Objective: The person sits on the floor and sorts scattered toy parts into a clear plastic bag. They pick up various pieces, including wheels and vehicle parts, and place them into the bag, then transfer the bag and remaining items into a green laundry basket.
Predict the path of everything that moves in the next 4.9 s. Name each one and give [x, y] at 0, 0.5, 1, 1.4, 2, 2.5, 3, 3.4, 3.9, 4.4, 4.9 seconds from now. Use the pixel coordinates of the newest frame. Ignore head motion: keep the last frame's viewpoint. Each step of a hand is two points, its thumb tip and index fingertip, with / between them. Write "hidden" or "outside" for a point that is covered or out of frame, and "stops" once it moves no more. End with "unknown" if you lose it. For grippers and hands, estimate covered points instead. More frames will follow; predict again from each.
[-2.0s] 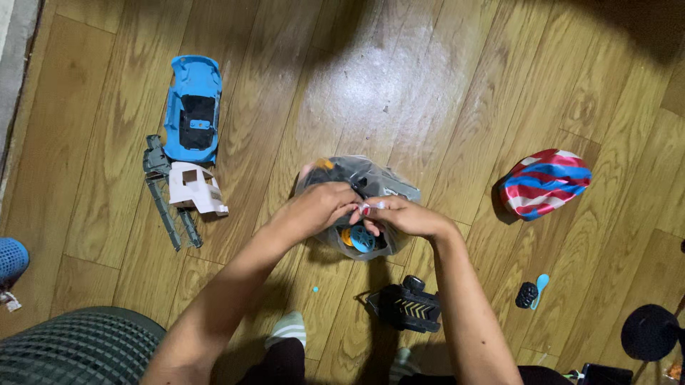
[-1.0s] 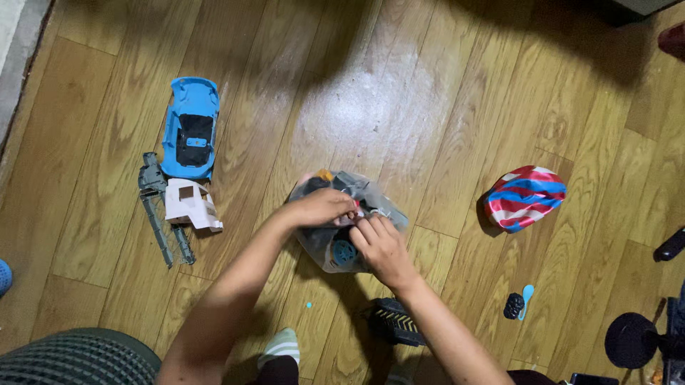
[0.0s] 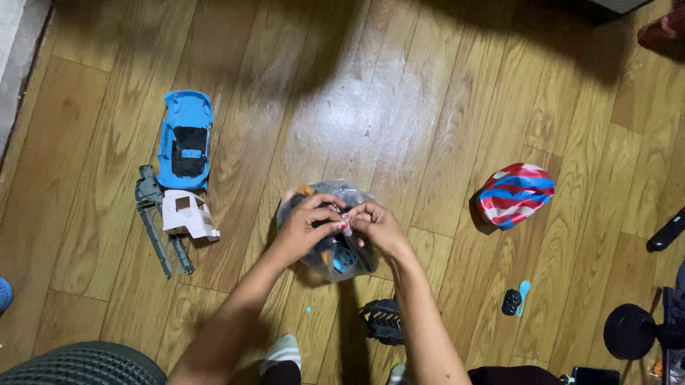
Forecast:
clear plastic bag of toy parts: [334, 229] [334, 232] [334, 234] [336, 232] [336, 231] [340, 231] [400, 263] outside stops
light blue toy spoon: [523, 295] [523, 295] [523, 295] [523, 295] [523, 295] [523, 295] [523, 295] [523, 295] [484, 317] [482, 319] [536, 336]
small black toy piece: [512, 302] [512, 302] [512, 302] [512, 302] [512, 302] [512, 302] [512, 302] [512, 302] [492, 308] [473, 313] [509, 340]
left hand: [337, 228]/[338, 225] [343, 223]/[346, 219] [341, 230]/[341, 220] [341, 234]/[339, 226] [337, 220]/[347, 214] [328, 221]/[331, 217] [385, 238]/[390, 220] [472, 309]/[484, 310] [454, 319]/[463, 316] [464, 306]/[471, 286] [520, 319]/[508, 306]
right hand: [351, 220]/[349, 217] [347, 233]/[346, 229] [355, 224]/[347, 224] [354, 226]/[350, 223] [345, 241]/[339, 228] [346, 243]/[341, 225] [421, 286]/[422, 277] [524, 337]/[525, 335] [494, 326]/[507, 322] [486, 322]/[496, 318] [542, 341]/[538, 322]

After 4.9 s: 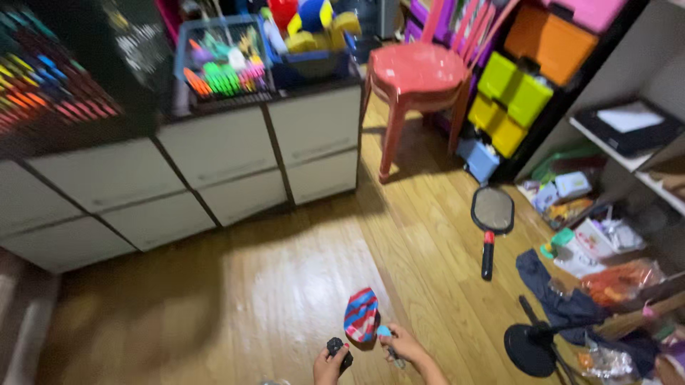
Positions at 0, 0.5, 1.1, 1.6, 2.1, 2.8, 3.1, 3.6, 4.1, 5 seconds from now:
light blue toy spoon: [387, 339] [357, 350] outside [310, 260] [378, 102] [291, 90] [281, 73] [272, 67] [274, 79] hidden
small black toy piece: [339, 352] [273, 370] outside hidden [226, 140] [162, 57] [169, 63] [202, 85] hidden hidden
left hand: [348, 336]/[345, 336] [281, 361]/[276, 337] outside outside [203, 162]/[255, 153] [166, 85]/[174, 91] [166, 81]/[176, 85] [205, 93]/[206, 95] [215, 112]/[216, 115] [182, 77]/[186, 73]
right hand: [377, 338]/[375, 330] [353, 358]/[348, 322] outside/[208, 376] [258, 326]/[235, 285] [387, 105]/[368, 128] [298, 90]/[291, 95] [285, 75]/[285, 80] [277, 69]/[277, 72] [291, 78]/[288, 79] [247, 114]/[251, 114]

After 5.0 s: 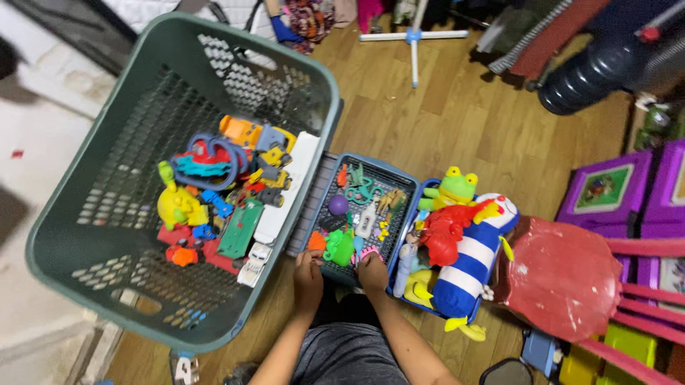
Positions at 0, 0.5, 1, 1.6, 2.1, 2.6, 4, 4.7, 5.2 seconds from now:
left hand: [313, 263]/[321, 254] [296, 300]/[298, 291] outside outside outside outside outside outside outside
right hand: [362, 259]/[365, 261] [355, 262]/[358, 259] [287, 366]/[289, 362] outside outside outside outside outside outside/[241, 384]

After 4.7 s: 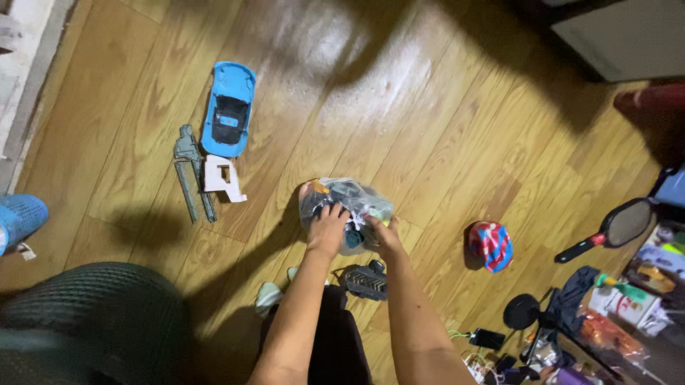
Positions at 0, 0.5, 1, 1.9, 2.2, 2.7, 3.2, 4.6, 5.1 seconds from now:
clear plastic bag of toy parts: [346, 213] [327, 210] [231, 174] [133, 365] [137, 341] [85, 355] [103, 339] stops
blue toy car shell: [228, 109] [228, 109] [228, 109] [228, 109] [228, 109] [228, 109] [228, 109] [280, 133] [269, 144]
white toy truck cab: [223, 178] [223, 178] [223, 178] [223, 178] [223, 178] [223, 178] [223, 178] [261, 191] [257, 214]
gray toy truck frame: [192, 171] [192, 171] [192, 171] [192, 171] [192, 171] [192, 171] [192, 171] [216, 185] [184, 233]
round green laundry basket: [91, 332] [91, 332] [91, 332] [91, 332] [91, 332] [91, 332] outside [119, 373] [119, 373]
left hand: [341, 230]/[347, 214] [334, 225]/[328, 218] [185, 261]/[169, 265] outside outside outside [146, 351]/[130, 341] [249, 194]/[238, 181] [228, 221]/[227, 213]
right hand: [368, 219]/[393, 217] [364, 211]/[374, 199] [254, 239]/[294, 193] outside/[143, 369] outside/[141, 373] [193, 384]/[192, 364] [293, 303]/[292, 287] [279, 158]/[277, 148] [267, 177]/[258, 168]

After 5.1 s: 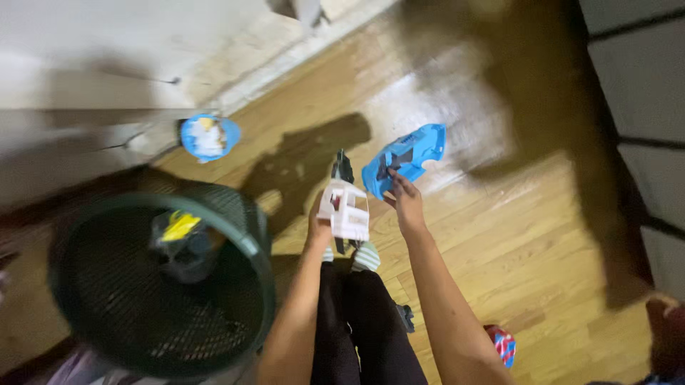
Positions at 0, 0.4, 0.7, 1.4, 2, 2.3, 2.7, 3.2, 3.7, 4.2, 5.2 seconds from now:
blue toy car shell: [404, 159] [301, 248] [333, 203] stops
white toy truck cab: [346, 210] [254, 293] [358, 168] stops
gray toy truck frame: [341, 187] [269, 331] [284, 292] [318, 208] stops
deflated red, white and blue striped ball: [501, 345] [501, 345] [501, 345] [501, 345] [501, 345] [501, 345] [501, 345] [501, 345] [501, 345] [501, 345] [471, 344]
black toy chassis with chevron slots: [405, 318] [405, 318] [405, 318] [405, 318] [405, 318] [405, 318] [405, 318] [405, 318] [405, 318] [405, 318] [416, 329]
round green laundry basket: [161, 283] [161, 283] [161, 283] [182, 258] [294, 223] [300, 175] [278, 154] [260, 104] stops
left hand: [334, 200]/[335, 193] [234, 295]/[220, 283] [180, 321]/[132, 308] [111, 321]/[96, 318] [197, 278]/[177, 272] [185, 233]/[178, 223] [185, 229]/[140, 204] [338, 347]/[357, 309] [354, 366]/[355, 351] [362, 336]/[365, 318] [390, 305]/[394, 298]
right hand: [394, 184]/[388, 172] [308, 281]/[294, 270] [266, 286]/[256, 264] [299, 263]/[314, 251] [409, 242]/[423, 236] [420, 223]/[435, 210] [416, 220]/[440, 195] [462, 376]/[458, 364] outside outside [443, 341]/[455, 336]

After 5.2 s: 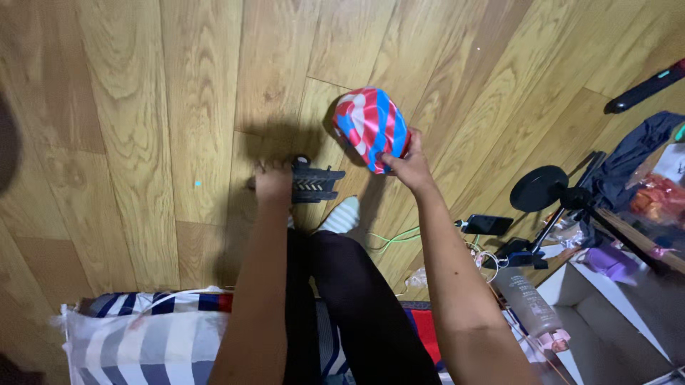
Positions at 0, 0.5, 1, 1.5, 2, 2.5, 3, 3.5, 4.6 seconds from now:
deflated red, white and blue striped ball: [370, 128] [303, 278] hidden hidden hidden hidden hidden hidden hidden
black toy chassis with chevron slots: [303, 183] [214, 241] hidden hidden hidden hidden hidden hidden hidden
left hand: [286, 177]/[283, 162] [212, 266]/[205, 254] outside unknown
right hand: [383, 156]/[402, 131] [355, 222]/[377, 188] outside unknown

